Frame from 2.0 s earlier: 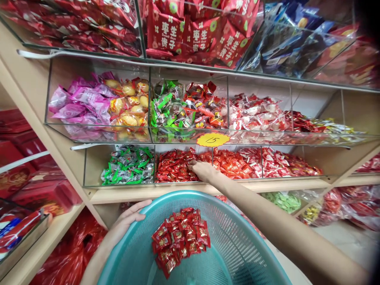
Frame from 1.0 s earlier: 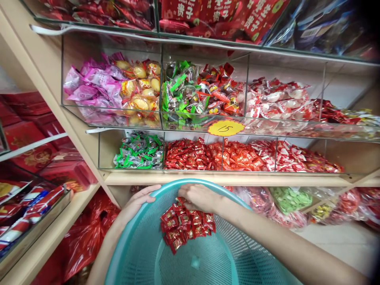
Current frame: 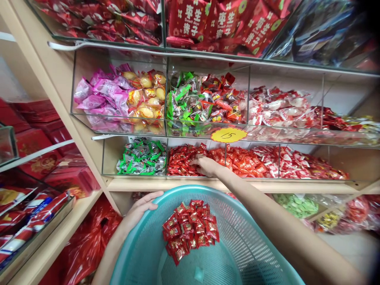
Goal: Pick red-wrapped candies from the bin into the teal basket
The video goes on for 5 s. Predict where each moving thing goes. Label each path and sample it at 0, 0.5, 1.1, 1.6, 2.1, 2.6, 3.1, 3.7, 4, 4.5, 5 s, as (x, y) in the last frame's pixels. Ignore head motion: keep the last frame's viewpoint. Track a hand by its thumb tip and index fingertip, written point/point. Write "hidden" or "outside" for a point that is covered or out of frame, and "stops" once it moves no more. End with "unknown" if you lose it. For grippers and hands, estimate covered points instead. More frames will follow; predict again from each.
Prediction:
teal plastic basket: (199, 245) (200, 252) (201, 247) (202, 247) (202, 250) (200, 252) (200, 253) (200, 252) (200, 251) (201, 246) (200, 243)
red-wrapped candy: hidden hidden (196, 161) (199, 183) (183, 208) (172, 237) (172, 243) hidden hidden hidden hidden
right hand: (199, 169)/(190, 165) (196, 167)/(190, 167) (197, 160)/(196, 162) (197, 186)/(196, 180) (182, 216)/(180, 209) (176, 253)/(168, 235) (177, 255)/(172, 241) (178, 234)/(176, 232) (176, 231)/(178, 232) (175, 248)/(178, 231) (204, 162)/(198, 160)

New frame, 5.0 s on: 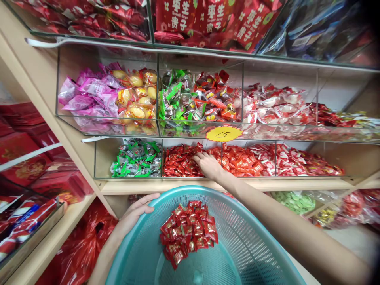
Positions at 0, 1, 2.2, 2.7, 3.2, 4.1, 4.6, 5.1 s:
teal plastic basket: (198, 246) (199, 255) (198, 244) (199, 247) (199, 251) (199, 258) stops
red-wrapped candy: hidden hidden hidden hidden (199, 158) (178, 211) (172, 230) (175, 225)
right hand: (200, 162)/(195, 160) (181, 193)/(175, 185) (165, 231)/(168, 231) (178, 193)/(178, 192) (202, 164)/(200, 161) (183, 211)/(174, 205) (182, 234)/(169, 229) (184, 225)/(183, 229)

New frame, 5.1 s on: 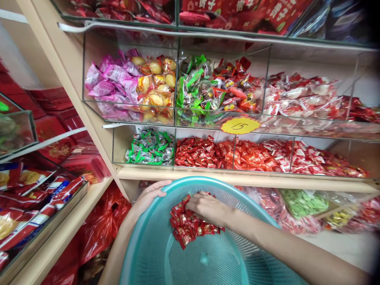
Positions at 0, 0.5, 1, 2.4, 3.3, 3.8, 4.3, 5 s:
teal plastic basket: (206, 237) (208, 233) (207, 234) (206, 234) (207, 229) (206, 226) (208, 233) (209, 242)
red-wrapped candy: hidden hidden hidden hidden hidden hidden (210, 140) (198, 194)
right hand: (193, 210)/(192, 213) (197, 193)/(193, 192) (208, 164)/(211, 158) (211, 199)/(203, 196) (206, 209)/(204, 206) (202, 153)/(203, 152) (201, 155)/(205, 146) (201, 200)/(194, 198)

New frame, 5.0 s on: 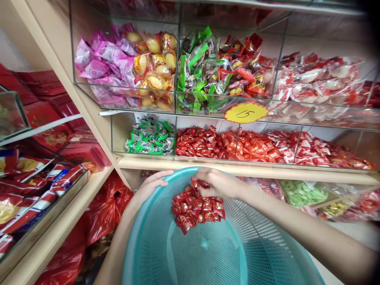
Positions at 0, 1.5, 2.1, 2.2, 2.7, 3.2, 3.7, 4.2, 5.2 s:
teal plastic basket: (208, 229) (206, 222) (206, 219) (207, 219) (207, 221) (207, 223) (207, 222) (207, 220) (207, 215)
red-wrapped candy: hidden hidden hidden hidden (202, 147) (201, 169) (194, 181) (193, 187) hidden
right hand: (201, 190)/(194, 188) (192, 173)/(192, 175) (204, 152)/(202, 151) (204, 152)/(203, 151) (205, 150)/(202, 145) (203, 173)/(199, 170) (194, 183)/(191, 182) (194, 188)/(192, 187) (206, 152)/(204, 148)

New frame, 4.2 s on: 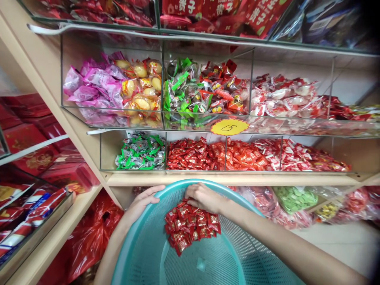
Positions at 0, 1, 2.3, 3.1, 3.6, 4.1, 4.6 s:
teal plastic basket: (202, 239) (202, 232) (204, 239) (203, 230) (204, 230) (204, 234) (203, 236)
right hand: (188, 204)/(186, 202) (198, 165)/(196, 161) unknown

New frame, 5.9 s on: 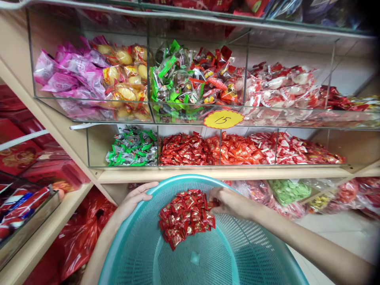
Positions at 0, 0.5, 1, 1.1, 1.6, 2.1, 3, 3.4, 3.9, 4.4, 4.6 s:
teal plastic basket: (196, 236) (195, 235) (195, 226) (196, 225) (196, 226) (195, 225) (195, 224) (196, 226) (197, 230) (196, 235) (196, 235)
red-wrapped candy: (212, 205) (213, 196) (211, 193) (210, 194) (211, 189) (195, 192) hidden hidden hidden hidden hidden
red-wrapped candy: hidden hidden hidden hidden hidden hidden hidden hidden (195, 155) (174, 197) (173, 198)
right hand: (211, 213)/(212, 206) (212, 201)/(211, 198) (210, 200)/(209, 195) (210, 200)/(209, 195) (212, 194)/(211, 191) (194, 198)/(196, 194) unknown

